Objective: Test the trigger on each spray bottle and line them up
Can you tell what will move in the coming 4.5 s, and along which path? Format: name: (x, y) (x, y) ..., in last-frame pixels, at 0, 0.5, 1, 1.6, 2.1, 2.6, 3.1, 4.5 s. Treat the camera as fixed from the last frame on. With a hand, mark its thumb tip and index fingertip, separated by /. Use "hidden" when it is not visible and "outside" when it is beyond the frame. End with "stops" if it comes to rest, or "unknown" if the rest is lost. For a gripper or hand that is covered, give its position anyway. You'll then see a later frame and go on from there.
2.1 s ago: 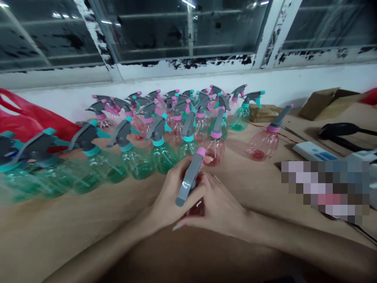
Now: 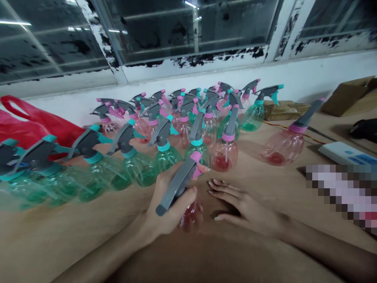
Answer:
left hand: (195, 187)/(207, 172) (191, 181)/(196, 179) (193, 181)/(199, 180) stops

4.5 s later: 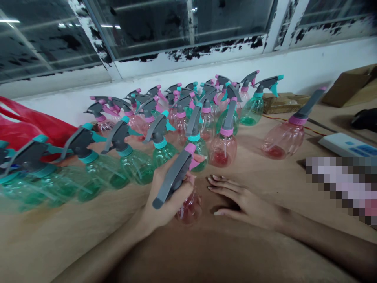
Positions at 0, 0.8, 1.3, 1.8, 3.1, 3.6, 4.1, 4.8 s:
left hand: (190, 180)/(199, 163) (191, 180)/(198, 173) (189, 180)/(196, 177) unknown

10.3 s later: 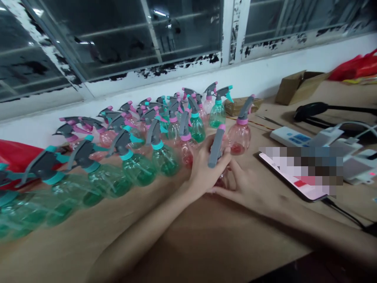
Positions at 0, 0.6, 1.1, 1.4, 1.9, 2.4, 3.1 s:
pink spray bottle with grey trigger head: (219, 167) (222, 151) (216, 144) (213, 140) stops
pink spray bottle with grey trigger head: (239, 134) (239, 134) (239, 134) (239, 134) (239, 134) (238, 132) (198, 193)
left hand: (228, 150)/(227, 140) (213, 180)/(208, 156) (198, 205)/(204, 199) (198, 202)/(204, 198) (210, 184)/(214, 183) (227, 177)/(229, 176) (214, 196)/(197, 156)
right hand: (212, 190)/(218, 164) (218, 162)/(222, 147) unknown

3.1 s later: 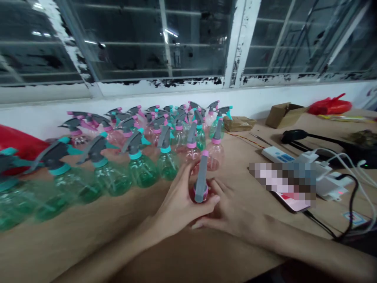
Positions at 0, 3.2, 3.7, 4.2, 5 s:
pink spray bottle with grey trigger head: (201, 194) (129, 203) stops
left hand: (215, 198)/(201, 162) (139, 189)/(142, 184) stops
right hand: (198, 224)/(202, 193) (190, 210)/(182, 193) stops

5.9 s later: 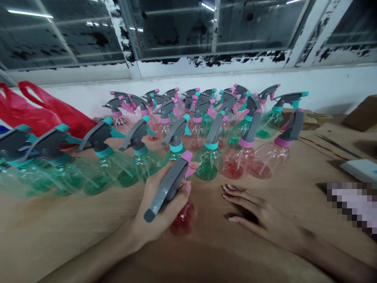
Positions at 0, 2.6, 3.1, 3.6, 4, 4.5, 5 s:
left hand: (187, 185)/(191, 183) (187, 183)/(191, 174) (188, 186)/(192, 173) (187, 185)/(193, 171) (187, 185)/(190, 179) (184, 186)/(184, 184) (186, 187)/(190, 173)

